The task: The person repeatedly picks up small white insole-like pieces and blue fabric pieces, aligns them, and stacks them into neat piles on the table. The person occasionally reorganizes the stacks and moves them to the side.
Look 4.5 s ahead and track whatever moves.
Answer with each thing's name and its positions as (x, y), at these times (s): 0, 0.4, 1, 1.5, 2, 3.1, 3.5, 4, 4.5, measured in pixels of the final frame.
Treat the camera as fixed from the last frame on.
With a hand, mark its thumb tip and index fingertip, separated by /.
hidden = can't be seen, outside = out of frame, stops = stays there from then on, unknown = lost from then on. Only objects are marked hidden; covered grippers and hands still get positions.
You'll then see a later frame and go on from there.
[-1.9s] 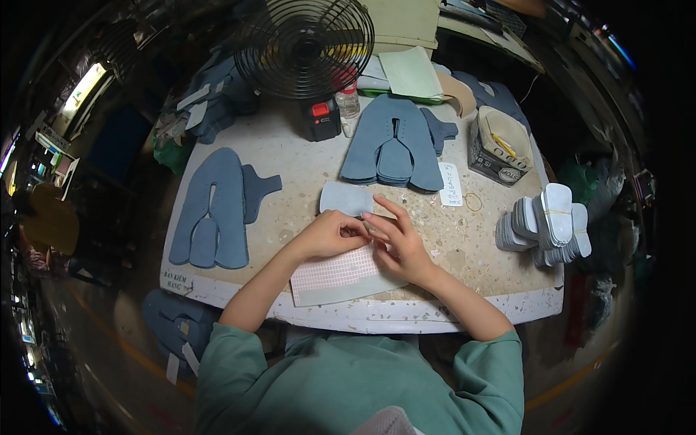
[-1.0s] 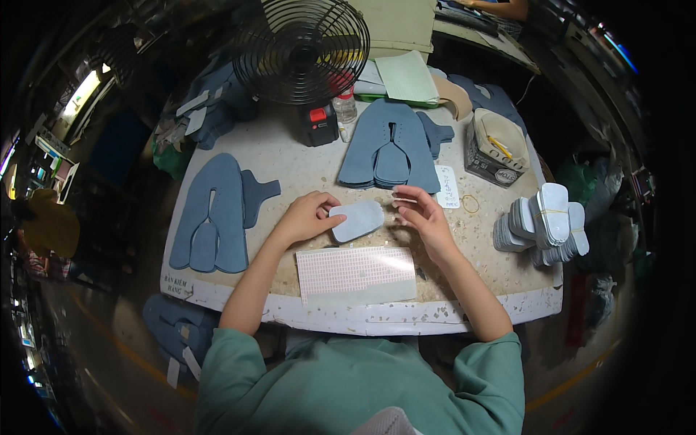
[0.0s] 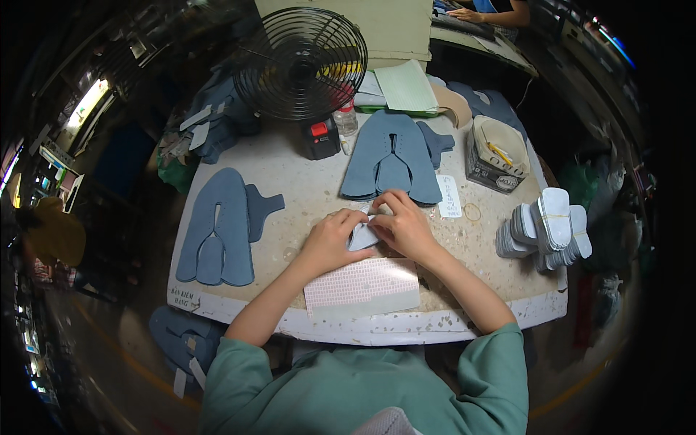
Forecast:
left hand: (365, 242)/(365, 218) (363, 237)/(363, 219) (359, 237)/(369, 219) (366, 246)/(364, 225) (361, 240)/(361, 223) (365, 247)/(365, 227) (365, 245)/(365, 226) (359, 239)/(371, 225) (357, 230)/(363, 214)
right hand: (380, 226)/(377, 222) (377, 229)/(363, 203) (390, 213)/(382, 185) (383, 216)/(377, 188) (388, 224)/(375, 184) (382, 229)/(365, 182) (389, 215)/(376, 171) (389, 215)/(376, 176) (381, 227)/(369, 182)

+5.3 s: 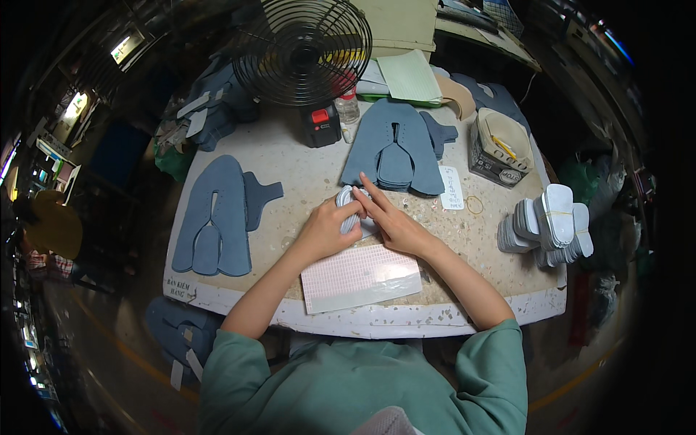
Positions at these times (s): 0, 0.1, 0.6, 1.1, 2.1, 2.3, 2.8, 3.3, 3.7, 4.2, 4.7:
stack of small pale blue-grey pieces: (352, 212) (354, 213) (360, 213) (361, 209) (351, 209) (355, 210) (360, 204) (361, 207) (359, 207) (358, 196) (358, 197)
pink sticker sheet: (361, 278) (361, 278) (362, 276) (433, 129) (405, 84) stops
yellow rubber band: (474, 204) (474, 204) (474, 204) (474, 204) (474, 204) (474, 204) (474, 204) (474, 204) (468, 188) (459, 167) hidden
left hand: (358, 229)/(360, 216) (359, 233)/(360, 218) (363, 236)/(364, 218) (366, 232)/(363, 214) (349, 206)/(340, 189) (362, 221)/(346, 191) (358, 219)/(345, 187) (364, 221)/(351, 192) (357, 222)/(351, 194) (354, 204)/(353, 193) (353, 205)/(351, 192)
right hand: (383, 228)/(351, 191) (383, 225)/(352, 189) (384, 255)/(392, 241) (471, 130)/(468, 130) (369, 232)/(380, 219) (372, 219)/(390, 218) (396, 183)/(391, 181) (387, 187)/(376, 173) (472, 194)/(474, 188) (457, 157)/(455, 153) (452, 206)/(447, 166)

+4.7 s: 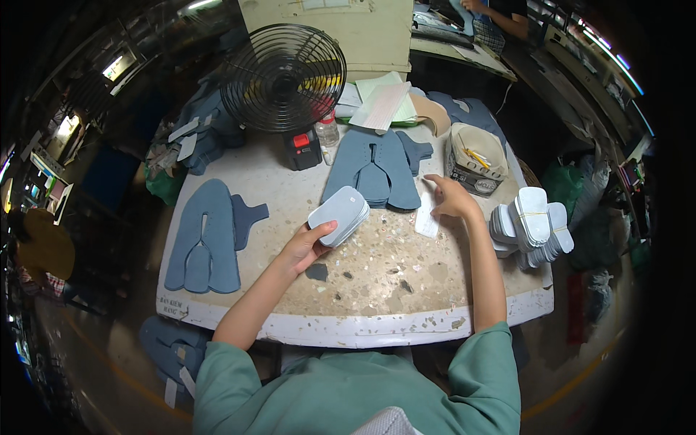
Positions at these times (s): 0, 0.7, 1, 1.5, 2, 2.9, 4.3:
stack of small pale blue-grey pieces: (339, 215) (351, 223) (346, 217) (356, 233) (349, 242) (553, 212) (557, 219)
white handwritten label card: (428, 215) (359, 232) (353, 222) (360, 237) (350, 241) (558, 211) (563, 217)
yellow rubber band: hidden hidden hidden (369, 203) (342, 245) (555, 212) (560, 216)
left hand: (334, 223)/(332, 211) (330, 214)/(348, 219) (340, 228)/(342, 212) (348, 240)/(353, 224) (335, 243)/(345, 219) (347, 237)/(353, 241) (365, 253)/(369, 242)
right hand: (432, 219)/(425, 181) (377, 214)/(391, 221) (400, 187)/(391, 171) (358, 255)/(348, 190) (356, 264)/(343, 210) (547, 215)/(564, 198) (480, 231)/(486, 212)

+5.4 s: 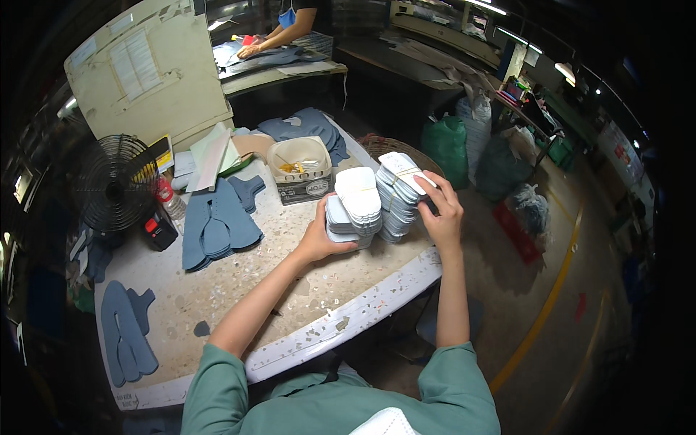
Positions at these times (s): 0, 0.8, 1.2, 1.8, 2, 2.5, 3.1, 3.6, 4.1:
stack of small pale blue-grey pieces: (405, 177) (401, 181) (368, 215) (217, 311) (193, 318) (211, 311) (229, 303) (205, 323) (179, 346)
white handwritten label card: (408, 172) (400, 175) (365, 208) (210, 309) (188, 315) (207, 307) (227, 298) (201, 318) (174, 345)
yellow rubber band: (407, 173) (401, 175) (365, 206) (211, 306) (190, 313) hidden hidden (203, 320) (176, 344)
pile of banded pale bundles: (373, 207) (377, 209) (330, 243) (189, 338) (169, 343) (174, 329) (201, 328) (176, 341) (152, 364)
left hand: (354, 245)/(332, 192) (344, 218)/(329, 204) (310, 250)/(293, 230) (171, 348)/(173, 316) (159, 356)/(153, 321) (185, 341)/(180, 313) (175, 347)/(178, 321) (161, 349)/(174, 330) (142, 371)/(155, 344)
right hand: (423, 202)/(417, 178) (419, 197)/(402, 193) (398, 233)/(377, 226) (261, 320)/(247, 316) (223, 335)/(214, 327) (201, 321)/(203, 313) (269, 295)/(274, 295) (237, 310)/(241, 311) (207, 327)/(210, 321)

